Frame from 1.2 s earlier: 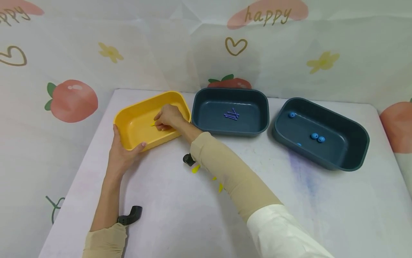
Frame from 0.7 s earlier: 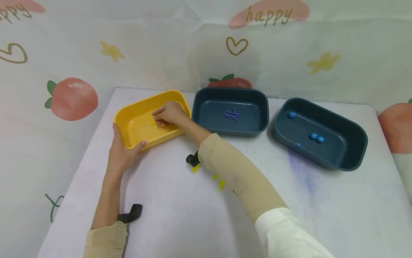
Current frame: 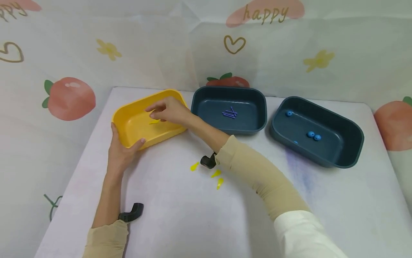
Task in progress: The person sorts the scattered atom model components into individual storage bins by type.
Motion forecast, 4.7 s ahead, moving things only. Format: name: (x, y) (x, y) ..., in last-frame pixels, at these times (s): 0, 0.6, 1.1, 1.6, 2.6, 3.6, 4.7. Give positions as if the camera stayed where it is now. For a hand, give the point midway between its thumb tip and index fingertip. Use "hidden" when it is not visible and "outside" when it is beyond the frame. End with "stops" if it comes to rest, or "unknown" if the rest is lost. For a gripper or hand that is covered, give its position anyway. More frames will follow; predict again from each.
right hand: (145, 114) (154, 124) (169, 135) (181, 150) (194, 162) (193, 169) (194, 166)

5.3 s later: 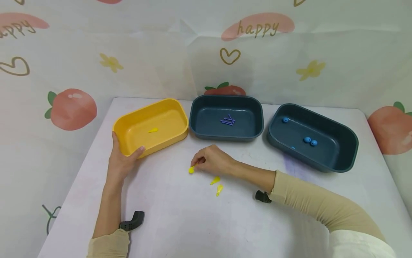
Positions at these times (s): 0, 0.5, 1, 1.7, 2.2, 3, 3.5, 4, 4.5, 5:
yellow plastic clip: (192, 170) (186, 161) (180, 148) (168, 131) (166, 123) (157, 114) (153, 113) (153, 117) (156, 122) (158, 125)
right hand: (191, 169) (185, 161) (178, 148) (168, 130) (164, 121) (155, 113) (151, 112) (151, 115) (154, 119) (156, 122)

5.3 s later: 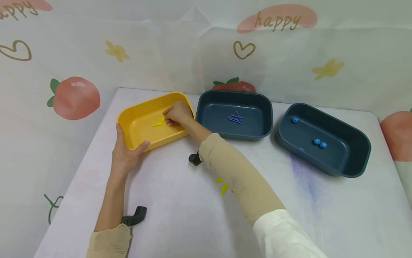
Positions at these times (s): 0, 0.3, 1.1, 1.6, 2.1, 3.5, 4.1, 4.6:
right hand: (161, 116) (157, 117) (161, 120) (181, 130) (196, 145) (222, 177) (222, 180) (223, 181)

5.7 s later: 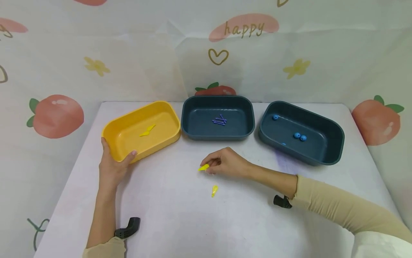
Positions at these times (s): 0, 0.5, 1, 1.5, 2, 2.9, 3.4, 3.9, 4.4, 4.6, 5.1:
yellow plastic clip: (204, 168) (196, 159) (188, 145) (178, 134) (169, 126) (156, 120) (150, 121) (145, 125) (144, 133) (144, 136) (144, 140)
right hand: (202, 171) (194, 161) (185, 147) (176, 134) (166, 127) (153, 119) (147, 119) (142, 124) (141, 135) (142, 136) (142, 138)

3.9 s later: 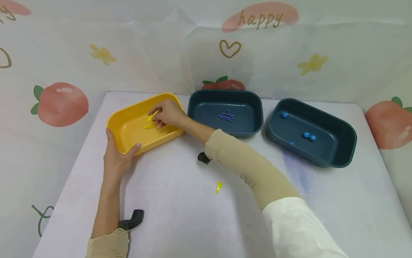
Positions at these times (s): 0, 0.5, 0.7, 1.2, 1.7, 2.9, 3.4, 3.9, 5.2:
yellow plastic clip: (151, 118) (150, 127) (150, 130) stops
right hand: (147, 117) (146, 128) (147, 130) (147, 131) (144, 126) (153, 126) (173, 143) (196, 155) (216, 185)

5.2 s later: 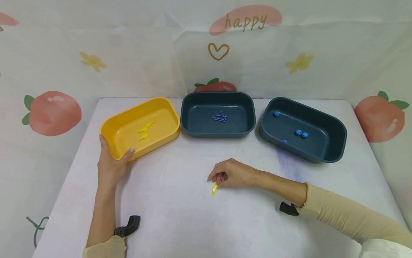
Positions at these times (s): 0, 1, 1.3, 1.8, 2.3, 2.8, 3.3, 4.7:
yellow plastic clip: (214, 188) (214, 188) (213, 190) (210, 180) (204, 171) (194, 160) (186, 149) (163, 121)
right hand: (211, 187) (214, 190) (213, 191) (208, 185) (203, 173) (192, 162) (185, 148) (160, 120)

